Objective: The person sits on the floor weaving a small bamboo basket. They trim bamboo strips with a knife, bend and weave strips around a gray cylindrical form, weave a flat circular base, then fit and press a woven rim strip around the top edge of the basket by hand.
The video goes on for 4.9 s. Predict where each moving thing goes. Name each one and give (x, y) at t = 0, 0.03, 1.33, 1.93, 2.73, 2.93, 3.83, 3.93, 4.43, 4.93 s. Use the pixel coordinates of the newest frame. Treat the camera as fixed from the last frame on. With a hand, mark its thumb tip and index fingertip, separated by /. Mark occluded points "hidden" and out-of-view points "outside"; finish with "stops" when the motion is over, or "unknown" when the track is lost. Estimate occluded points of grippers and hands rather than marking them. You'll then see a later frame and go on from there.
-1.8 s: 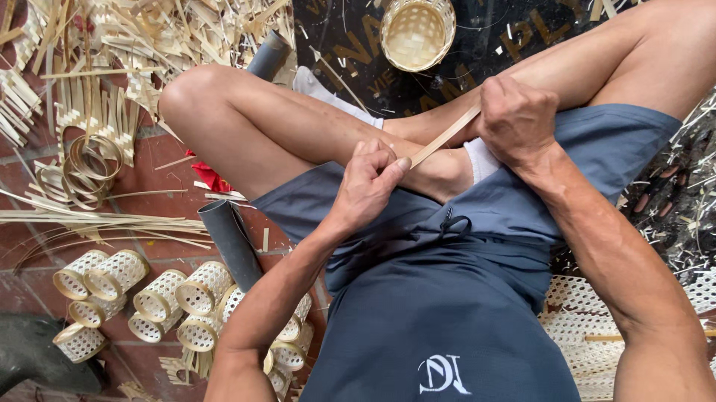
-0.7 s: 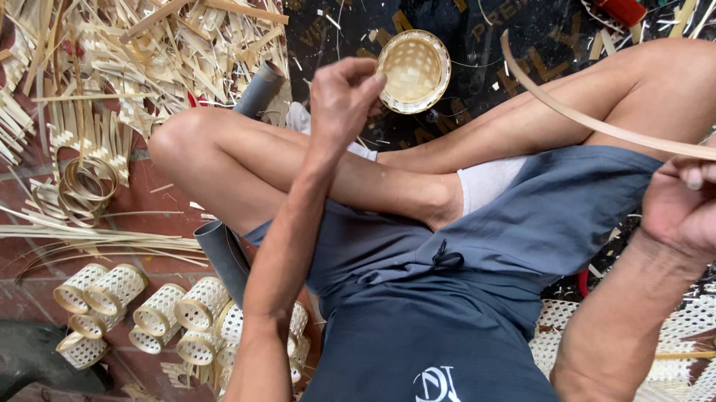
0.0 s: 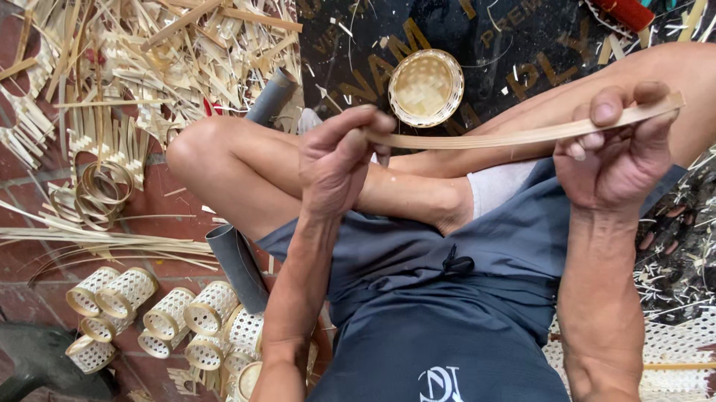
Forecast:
wide flat bamboo strip: (520, 137) (520, 136) (440, 112) (437, 118) (421, 123) (425, 123) hidden hidden hidden hidden
left hand: (357, 138)/(368, 107) (352, 141)/(364, 110) (433, 119)/(427, 118) (429, 121)/(418, 122) (413, 130)/(419, 115) (414, 129)/(421, 116) (412, 132)/(426, 120) (412, 133)/(426, 121) (416, 129)/(430, 120) (417, 133)/(433, 120)
right hand: (671, 126)/(647, 113) (671, 122)/(647, 107) (464, 134)/(448, 117) (461, 131)/(448, 118) (436, 121)/(445, 119) (437, 120)/(452, 117) (448, 58)/(457, 61) (446, 60)/(458, 63) (437, 64)/(446, 56) (463, 93)/(471, 87)

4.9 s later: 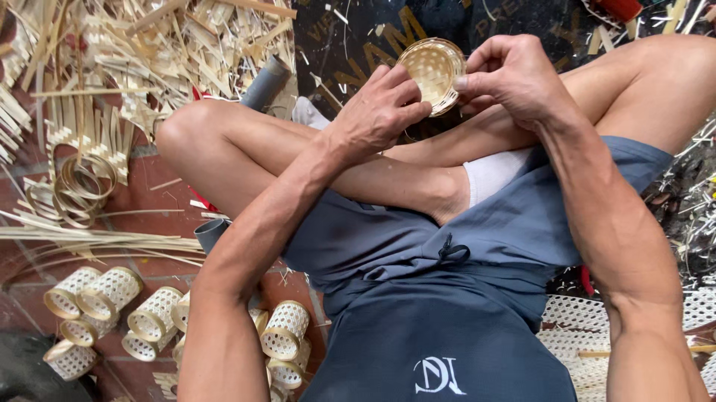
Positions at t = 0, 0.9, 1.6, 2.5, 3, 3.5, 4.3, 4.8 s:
small woven bamboo basket: (432, 76) (436, 76) (433, 182) (486, 199) (492, 194) (451, 151) (417, 196) (413, 229)
left hand: (414, 120)/(430, 107) (417, 117)/(433, 106) (417, 185)/(424, 160) (483, 196)/(499, 174) (465, 221)/(481, 210) (435, 210)/(452, 189) (383, 244)/(393, 230) (358, 317)/(363, 291)
right hand: (459, 80)/(466, 75) (461, 72)/(469, 71) (449, 175)/(453, 153) (506, 193)/(518, 182) (534, 200)/(540, 189) (493, 157)/(503, 124) (457, 248)/(444, 225) (453, 293)/(441, 280)

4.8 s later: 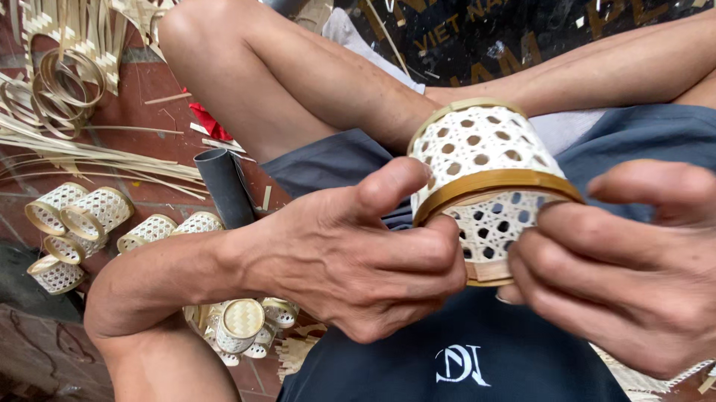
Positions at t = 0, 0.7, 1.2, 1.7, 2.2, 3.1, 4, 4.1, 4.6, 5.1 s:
small woven bamboo basket: (483, 190) (477, 203) (477, 209) (494, 201) (481, 173) (455, 107) (506, 114) stops
left hand: (401, 283)/(410, 254) (392, 288)/(413, 267) (396, 283)/(406, 273) (411, 258)/(429, 240) (410, 239)/(421, 229) (421, 186)/(434, 173) (507, 147)/(514, 54) (508, 146)/(518, 58) (504, 137)/(516, 63) (502, 140)/(514, 60)
right hand: (517, 270)/(509, 255) (514, 277)/(518, 272) (514, 278)/(511, 269) (511, 289)/(492, 258) (536, 258)/(517, 223) (483, 189)/(470, 171) (468, 147)/(478, 130) (468, 145)/(477, 127) (467, 155)/(476, 140) (481, 157)/(492, 142)

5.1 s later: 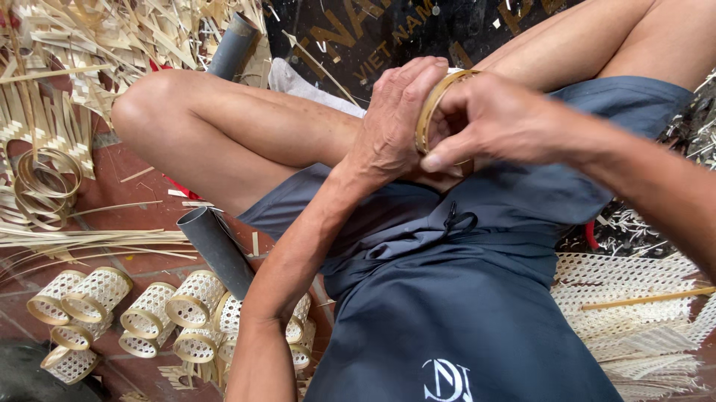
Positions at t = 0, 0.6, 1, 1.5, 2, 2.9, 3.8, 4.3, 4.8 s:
small woven bamboo basket: (445, 117) (459, 129) (495, 144) (481, 143) (486, 138) (450, 155) (446, 165) stops
left hand: (453, 138)/(436, 66) (447, 193)/(456, 67) (492, 182)/(500, 90) (467, 202)/(488, 84) (468, 189)/(483, 88) (436, 135)/(430, 133) (428, 151)/(422, 137) (423, 162)/(414, 161) (418, 154)/(409, 159)
right hand: (431, 159)/(439, 143) (473, 194)/(462, 169) (482, 204)/(491, 184) (492, 205)/(493, 178) (469, 200)/(475, 177) (461, 123)/(492, 137) (458, 129)/(484, 138) (451, 137)/(493, 151) (462, 142)/(478, 139)

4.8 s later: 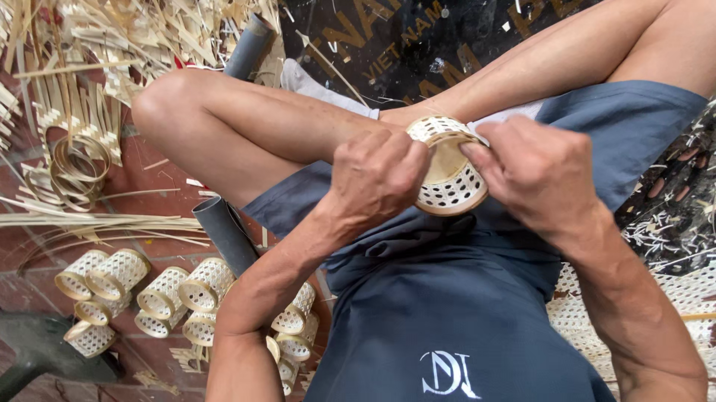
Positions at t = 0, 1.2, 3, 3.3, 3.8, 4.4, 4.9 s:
small woven bamboo basket: (447, 165) (440, 52) (443, 31) (447, 27) (439, 61) stops
long thin bamboo strip: hidden hidden hidden hidden (488, 28) (461, 22) (460, 23)
left hand: (418, 156)/(409, 161) (390, 83)/(393, 47) (407, 44)/(402, 25) (423, 57)/(403, 30) (413, 67)/(409, 30) (421, 74)/(419, 42) (417, 67)/(418, 41)
right hand: (462, 146)/(478, 144) (488, 39)/(485, 28) unknown

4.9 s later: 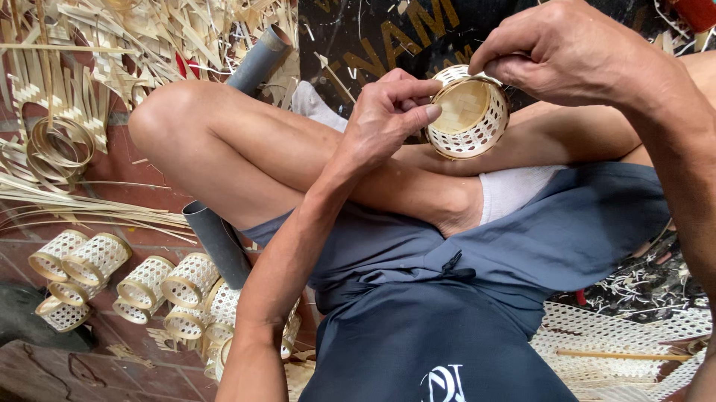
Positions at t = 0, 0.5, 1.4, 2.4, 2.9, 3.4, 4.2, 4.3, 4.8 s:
small woven bamboo basket: (465, 112) (463, 113) (466, 115) (453, 122) (446, 121) (447, 123) (434, 121) (428, 120) (413, 131)
long thin bamboo strip: (488, 78) (471, 76) (583, 213) (561, 223) (554, 213) (554, 218) (562, 274) hidden hidden
left hand: (437, 112)/(441, 84) (435, 98)/(439, 91) (439, 97)/(438, 96) (437, 96)/(439, 90) (430, 93)/(436, 84) (443, 87)/(439, 89) (420, 88)/(421, 86) (411, 92)/(417, 87) (404, 97)/(403, 96)
right hand: (499, 70)/(481, 63) (484, 72)/(472, 63) (473, 84)/(470, 71) (455, 81)/(458, 79) (455, 80)/(459, 81) (457, 84)/(461, 83) (447, 85)/(451, 86) (441, 83)/(445, 84) (419, 86)/(430, 83)

